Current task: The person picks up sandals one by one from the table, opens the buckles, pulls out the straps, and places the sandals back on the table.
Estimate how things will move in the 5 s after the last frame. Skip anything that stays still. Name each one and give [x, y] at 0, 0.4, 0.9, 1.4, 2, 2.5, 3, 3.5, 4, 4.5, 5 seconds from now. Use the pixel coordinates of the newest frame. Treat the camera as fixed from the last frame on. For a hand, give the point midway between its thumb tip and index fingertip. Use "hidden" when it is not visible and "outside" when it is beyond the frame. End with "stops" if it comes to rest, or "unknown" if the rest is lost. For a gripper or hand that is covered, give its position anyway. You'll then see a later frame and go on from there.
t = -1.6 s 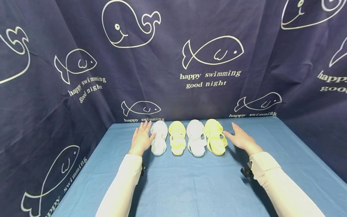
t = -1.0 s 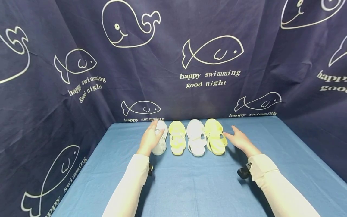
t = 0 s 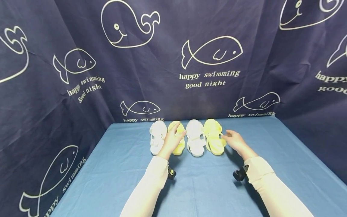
left hand: [186, 126] [199, 128] [210, 132] [215, 135] [217, 139] [217, 139] [217, 139] [218, 141] [218, 143] [220, 145] [220, 146]
right hand: [229, 133] [228, 135] [227, 137] [226, 138] [227, 139] [227, 140] [227, 140] [227, 141] [228, 142] [229, 144] [229, 145]

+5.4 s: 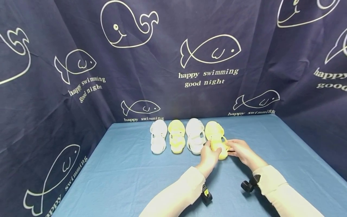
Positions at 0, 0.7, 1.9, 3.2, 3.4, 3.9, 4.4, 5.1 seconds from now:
yellow sandal: [216, 140] [218, 142] [219, 146] [219, 149] [219, 150] stops
left hand: [219, 144] [221, 147] [223, 152] [224, 156] [224, 157] [225, 158] stops
right hand: [229, 144] [231, 146] [232, 150] [233, 154] [234, 155] stops

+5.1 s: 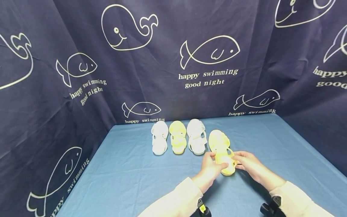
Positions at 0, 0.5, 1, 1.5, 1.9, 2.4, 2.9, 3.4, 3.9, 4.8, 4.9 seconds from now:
left hand: [226, 160] [225, 160] [225, 160] [225, 160] [225, 160] [222, 159] [217, 158] stops
right hand: [235, 157] [233, 149] [218, 147] [217, 149] [217, 150] [218, 152] [221, 154] stops

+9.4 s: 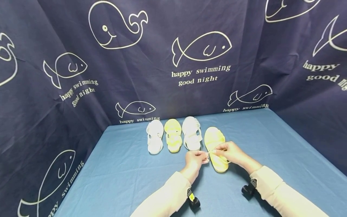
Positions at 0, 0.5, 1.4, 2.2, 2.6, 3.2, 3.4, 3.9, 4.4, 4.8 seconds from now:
left hand: [211, 156] [213, 155] [212, 152] [213, 153] [212, 153] [212, 151] [212, 151] [211, 146] stops

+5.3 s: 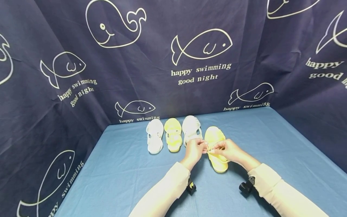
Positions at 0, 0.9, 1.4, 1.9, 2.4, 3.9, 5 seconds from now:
right hand: [216, 152] [214, 150] [212, 148] [212, 148] [214, 145] [217, 145] [224, 141]

